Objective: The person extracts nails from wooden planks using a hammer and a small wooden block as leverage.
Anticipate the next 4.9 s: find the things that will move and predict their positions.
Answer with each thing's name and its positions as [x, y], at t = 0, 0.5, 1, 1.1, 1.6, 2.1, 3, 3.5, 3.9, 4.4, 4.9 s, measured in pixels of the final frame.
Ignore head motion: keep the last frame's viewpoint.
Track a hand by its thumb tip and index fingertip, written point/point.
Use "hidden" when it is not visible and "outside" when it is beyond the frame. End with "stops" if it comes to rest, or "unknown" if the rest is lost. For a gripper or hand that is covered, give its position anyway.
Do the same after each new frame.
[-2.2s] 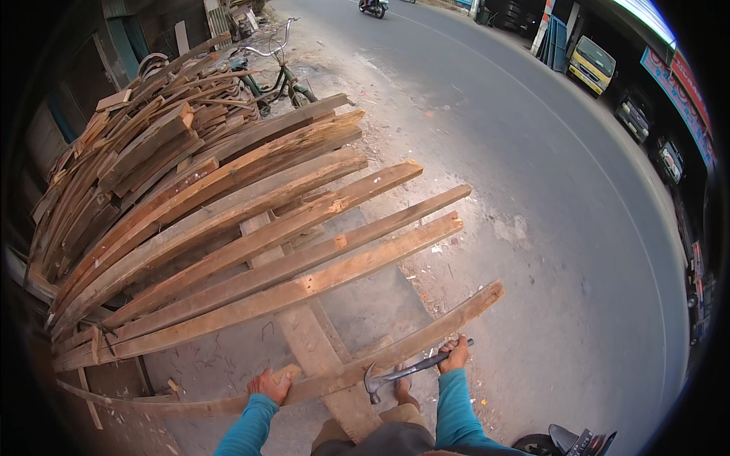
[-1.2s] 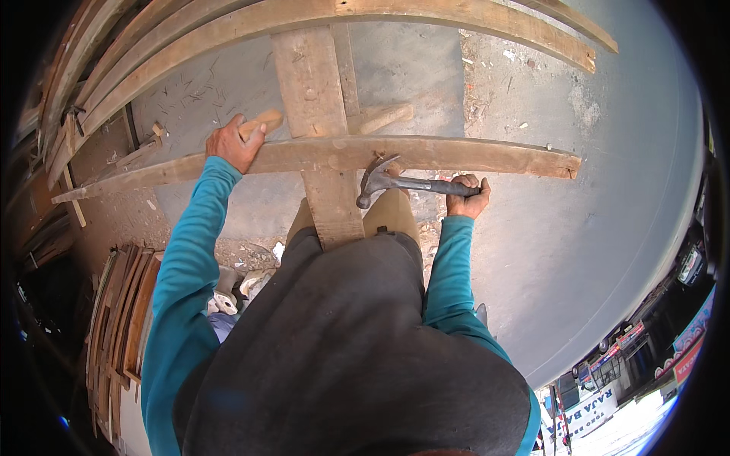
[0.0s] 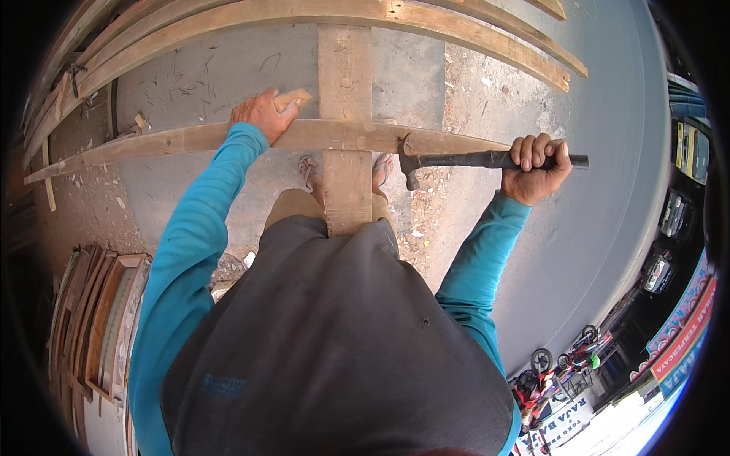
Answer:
claw hammer with black handle: [468, 160] [369, 17] [365, 158] [361, 148] [272, 61] [289, 140] [292, 161] [291, 159] [300, 158] [279, 204] [400, 166]
small wooden block: [290, 100] [291, 101] [290, 104] [271, 103] [190, 107] [178, 110] [187, 107] [189, 108] [188, 108] [181, 120] [184, 112]
long wooden plank with nails: [308, 135] [327, 134] [328, 132] [315, 131] [255, 131] [219, 139] [230, 134] [231, 133] [234, 133] [234, 141] [242, 134]
left hand: [297, 110]/[272, 97] [304, 102]/[277, 91] [288, 115]/[268, 92] [279, 114]/[257, 95] [189, 113]/[171, 108] [177, 112]/[163, 115] [187, 108]/[175, 111] [188, 109]/[176, 108] [187, 109]/[174, 110] [182, 122]/[168, 118] [185, 112]/[170, 107]
right hand: [566, 150]/[549, 159] [369, 32]/[381, 35] [256, 149]/[275, 127] [258, 137]/[275, 113] [253, 78]/[272, 66] [196, 138]/[208, 116] [231, 172]/[234, 165] [238, 164]/[240, 157] [243, 162]/[245, 152] [223, 226]/[225, 215] [483, 116]/[479, 132]

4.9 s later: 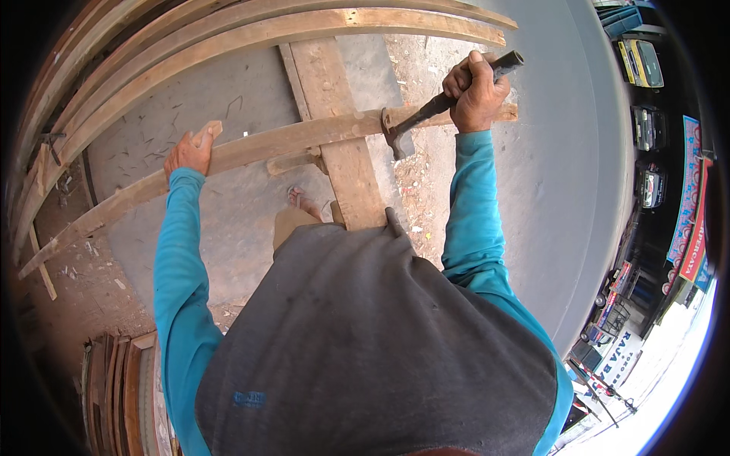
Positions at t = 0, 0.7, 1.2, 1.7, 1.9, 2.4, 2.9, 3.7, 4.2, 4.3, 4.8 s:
claw hammer with black handle: [433, 107] [451, 132] [437, 127] [432, 134] [430, 130] [424, 157] [416, 144] [410, 147] [428, 165] [432, 171] [481, 201]
small wooden block: [208, 133] [210, 135] [201, 124] [205, 124] [209, 118] [200, 142] [219, 118] [224, 109] [434, 125] [415, 131] [344, 147]
long wooden plank with nails: [268, 144] [274, 153] [277, 148] [275, 163] [277, 164] [272, 181] [279, 167] [281, 154] [292, 140] stops
left hand: [211, 131]/[190, 133] [213, 136]/[193, 139] [203, 128]/[185, 132] [207, 124]/[188, 127] [211, 117]/[192, 121] [202, 139]/[183, 145] [221, 112]/[196, 119] [235, 109]/[211, 117] [431, 125]/[417, 130] [413, 132]/[404, 136] [344, 155]/[341, 159]
right hand: [476, 57]/[476, 69] [513, 113]/[509, 114] [495, 115]/[487, 119] [480, 113]/[470, 117] [478, 107]/[466, 111] [475, 143]/[467, 145] [452, 116]/[446, 116] [435, 131]/[430, 130] [469, 148]/[463, 148] [476, 153]/[469, 153] [533, 197]/[520, 194]

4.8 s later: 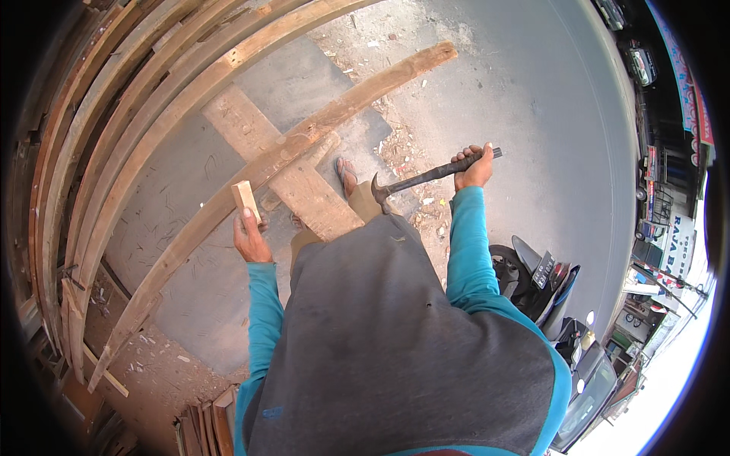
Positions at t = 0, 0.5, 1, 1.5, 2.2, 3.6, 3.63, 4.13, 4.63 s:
claw hammer with black handle: [429, 176] [511, 42] [538, 86] [485, 154] [541, 118] [471, 283] [462, 282] [466, 275] [528, 240]
small wooden block: [246, 202] [296, 202] [387, 197] [408, 264] [407, 146] [358, 175] [348, 175] [330, 182] [375, 167]
long wooden plank with nails: [251, 176] [251, 176] [251, 176] [251, 176] [251, 176] [290, 238] [294, 231] [307, 233] [304, 257]
left hand: [244, 211]/[253, 210] [325, 187]/[326, 189] [423, 208]/[414, 208] [434, 260]/[428, 265] [456, 162]/[450, 155] [369, 239]/[361, 230] [365, 239]/[359, 229] [358, 230]/[354, 224] [417, 226]/[411, 224]
right hand: [490, 145]/[473, 148] [563, 33]/[548, 30] [558, 61]/[544, 58] [488, 137]/[477, 135] [558, 97]/[545, 100] [488, 287]/[492, 274] [470, 289]/[477, 276] [454, 284]/[466, 272] [573, 228]/[561, 219]

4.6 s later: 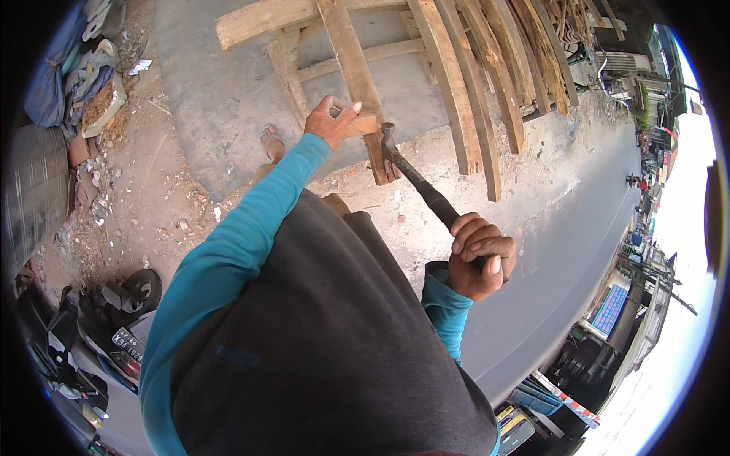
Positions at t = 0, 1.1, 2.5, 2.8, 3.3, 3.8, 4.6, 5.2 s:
claw hammer with black handle: [431, 196] [452, 165] [467, 118] [497, 138] [505, 161] [496, 174] [524, 121] [573, 175]
small wooden block: [360, 124] [392, 149] [392, 149] [392, 149] [392, 149] [392, 149] [382, 156] [414, 129]
long wooden plank with nails: [333, 11] [333, 11] [407, 25] [437, 26] [480, 43] [489, 69] [526, 79] [526, 79]
left hand: [358, 105]/[342, 111] [371, 97]/[347, 75] [399, 147]/[394, 123] [409, 159]/[408, 138] [423, 161]/[418, 151] [421, 167]/[418, 154] [413, 164]/[407, 151] [453, 130]/[460, 133]
right hand: [496, 256]/[476, 249] [515, 225]/[490, 223] [472, 131]/[468, 144] [494, 147]/[490, 158] [502, 146]/[504, 152] [496, 167]/[498, 168] [526, 110]/[515, 115] [589, 161]/[574, 166]

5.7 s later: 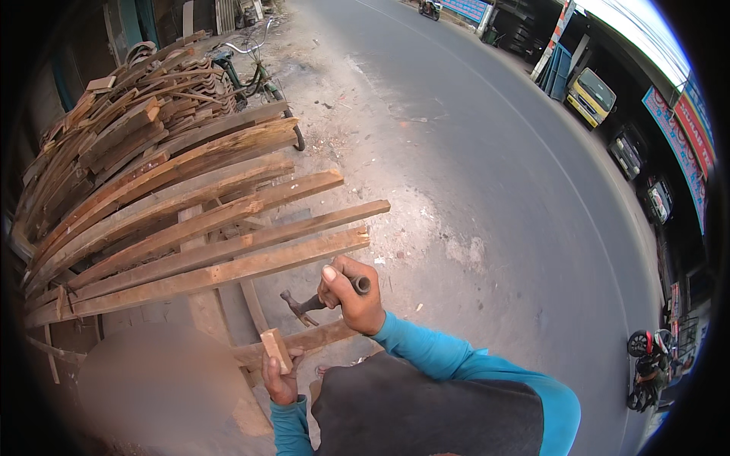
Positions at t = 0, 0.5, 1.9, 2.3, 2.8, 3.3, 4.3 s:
claw hammer with black handle: [316, 302] [390, 315] [429, 322] [452, 289] [429, 323] [446, 308] [401, 285]
small wooden block: [276, 350] [170, 351] [303, 378] [300, 334] [332, 350] [356, 335] [345, 328]
long wooden plank with nails: [242, 357] [209, 367] [227, 378] [233, 349] [219, 358] [225, 355] [257, 356]
left hand: [271, 359]/[277, 341] [175, 357]/[174, 352] [296, 359]/[299, 355] [291, 321]/[297, 325] [308, 338]/[312, 330] [332, 327]/[330, 336] [343, 336]/[340, 342]
right hand: [326, 269]/[332, 291] [401, 276]/[401, 298] [468, 279]/[453, 294] [519, 266]/[493, 278] [488, 279]/[470, 298] [496, 258]/[485, 279] [451, 206]/[430, 238]

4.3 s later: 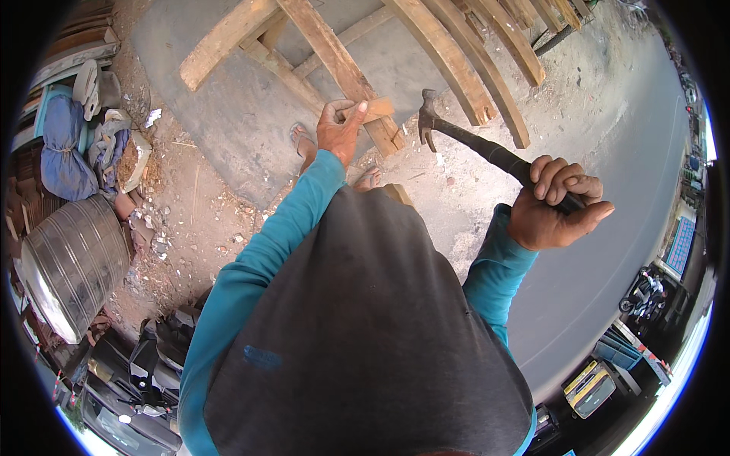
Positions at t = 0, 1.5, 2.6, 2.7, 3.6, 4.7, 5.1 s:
claw hammer with black handle: [488, 150] [451, 195] [293, 91] [298, 95] outside [147, 60] [121, 34]
small wooden block: [370, 111] [382, 133] [347, 120] [354, 121] [298, 116] outside [183, 16]
long wooden plank with nails: [302, 14] [302, 14] [274, 46] [274, 43] [176, 8] [156, 13] [188, 19]
left hand: [366, 104]/[352, 106] [383, 146]/[371, 124] [349, 135]/[338, 115] [355, 136]/[343, 116] [299, 129]/[294, 119] outside [179, 24]/[176, 19]
right hand: [609, 209]/[568, 184] [540, 193]/[509, 202] outside/[321, 38] [306, 9]/[331, 47] unknown

